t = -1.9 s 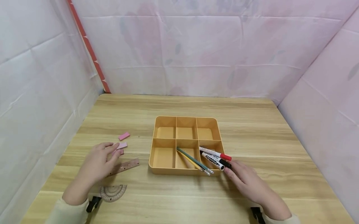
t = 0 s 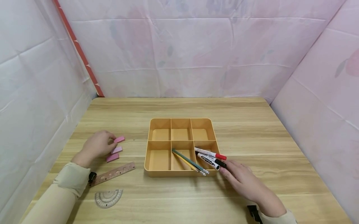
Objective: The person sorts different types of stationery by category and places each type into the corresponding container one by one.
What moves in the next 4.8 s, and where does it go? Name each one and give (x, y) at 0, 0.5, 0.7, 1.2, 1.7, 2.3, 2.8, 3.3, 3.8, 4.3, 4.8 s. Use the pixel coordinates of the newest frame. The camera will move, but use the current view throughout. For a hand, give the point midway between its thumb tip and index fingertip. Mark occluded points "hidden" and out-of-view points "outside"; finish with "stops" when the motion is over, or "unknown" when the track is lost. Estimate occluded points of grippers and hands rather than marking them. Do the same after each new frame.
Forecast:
pink eraser: (119, 139) (121, 140) (124, 139) (138, 144) (149, 151) (155, 154) (158, 157) (154, 159) (150, 161) stops
left hand: (119, 143) (121, 143) (123, 142) (137, 147) (148, 155) (155, 158) (158, 160) (160, 159) (147, 156) (134, 153) (123, 152)

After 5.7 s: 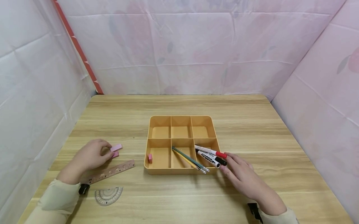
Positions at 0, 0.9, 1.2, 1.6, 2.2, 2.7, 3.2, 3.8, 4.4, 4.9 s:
light pink eraser: (116, 147) (119, 146) (118, 145) (119, 145) (118, 145) (118, 145) (123, 143) (133, 143) (146, 148) (151, 151)
left hand: (116, 153) (120, 151) (118, 151) (117, 150) (116, 151) (117, 151) (121, 148) (130, 148) (143, 153) (150, 154)

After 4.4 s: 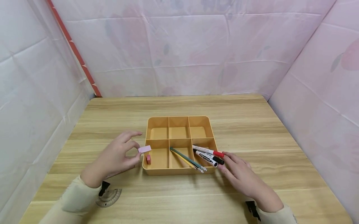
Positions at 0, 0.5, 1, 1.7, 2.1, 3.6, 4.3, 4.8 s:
light pink eraser: (145, 149) (150, 152) (156, 154) stops
dark pink eraser: (114, 157) (114, 157) (114, 157) (114, 157) (114, 157) (114, 157) (115, 155) (120, 151)
left hand: (142, 154) (148, 155) (146, 151) (129, 148) (117, 149) (112, 164) (114, 160) (119, 157)

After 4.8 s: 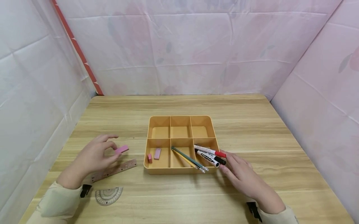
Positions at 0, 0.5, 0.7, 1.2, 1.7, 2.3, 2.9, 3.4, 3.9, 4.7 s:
dark pink eraser: (122, 150) (135, 149) (140, 150) (147, 148) (152, 150) stops
left hand: (120, 155) (133, 154) (138, 155) (146, 154) (153, 154) (148, 150) (127, 155) (114, 161) (107, 170) (107, 175)

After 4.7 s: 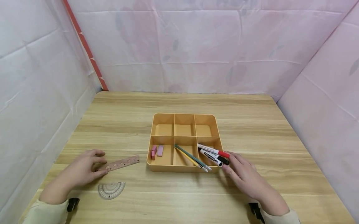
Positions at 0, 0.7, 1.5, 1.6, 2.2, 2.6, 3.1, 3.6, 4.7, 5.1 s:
translucent pink ruler: (118, 164) (118, 164) (118, 164) (118, 163) (119, 163) (120, 161) (120, 156) (123, 150) (133, 135) (141, 133)
left hand: (110, 170) (107, 173) (106, 173) (106, 173) (106, 171) (106, 169) (107, 165) (108, 162) (120, 142) (128, 139)

